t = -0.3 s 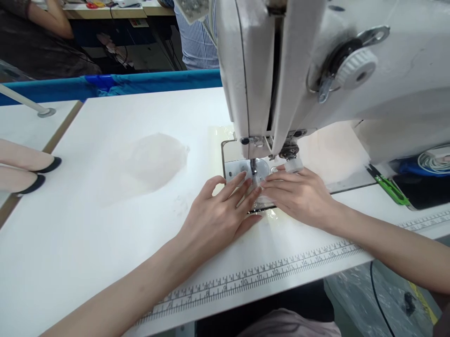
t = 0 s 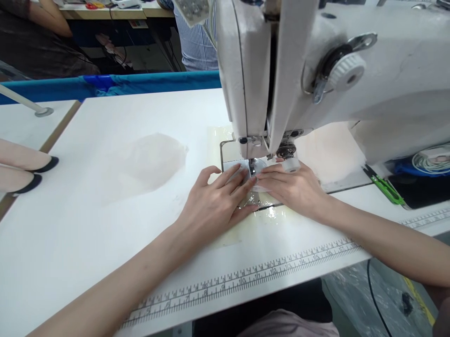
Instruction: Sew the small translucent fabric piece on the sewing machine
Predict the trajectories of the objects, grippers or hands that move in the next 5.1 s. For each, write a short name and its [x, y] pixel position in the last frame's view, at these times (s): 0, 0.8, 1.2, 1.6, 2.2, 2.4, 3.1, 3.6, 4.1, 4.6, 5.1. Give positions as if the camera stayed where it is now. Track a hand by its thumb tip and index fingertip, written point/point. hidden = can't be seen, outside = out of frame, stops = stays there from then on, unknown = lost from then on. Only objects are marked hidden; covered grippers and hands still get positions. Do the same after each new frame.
left hand: [257, 202]/[258, 177] [255, 202]/[255, 183] [255, 199]/[255, 180] [254, 197]/[256, 177] [248, 198]/[260, 176] [253, 205]/[251, 185] [254, 195]/[256, 180] [259, 203]/[257, 180] [260, 203]/[258, 180] [253, 198]/[255, 182] [257, 181]/[255, 173]
right hand: [267, 182]/[260, 183] [262, 192]/[260, 183] [261, 189]/[257, 178] [260, 189]/[257, 174] [284, 171]/[272, 168] [289, 173]/[275, 179] [270, 197]/[257, 202] [278, 182]/[262, 175] [278, 181]/[262, 173] [269, 181]/[261, 184] [262, 173]/[261, 173]

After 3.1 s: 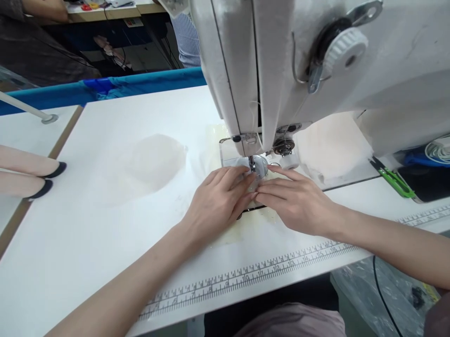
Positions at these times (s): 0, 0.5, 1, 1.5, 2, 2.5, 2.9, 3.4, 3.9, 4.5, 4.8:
small translucent fabric piece: [256, 185] [257, 181] [255, 180] [252, 179] [254, 179] [254, 181] [251, 175] stops
left hand: [254, 193]/[256, 178] [260, 201]/[257, 177] [260, 201]/[258, 177] [253, 196]/[254, 180] [256, 179]/[255, 171] [250, 193]/[259, 186] [247, 200]/[257, 186] [248, 197]/[256, 182] [251, 200]/[258, 186] [250, 200]/[255, 185] [249, 193]/[256, 178]
right hand: [269, 195]/[258, 200] [278, 179]/[262, 172] [278, 178]/[262, 170] [269, 178]/[261, 182] [261, 170]/[260, 170] [263, 188]/[259, 190] [263, 195]/[259, 191] [261, 195]/[257, 185] [263, 190]/[258, 184] [261, 188]/[258, 181] [261, 183]/[257, 174]

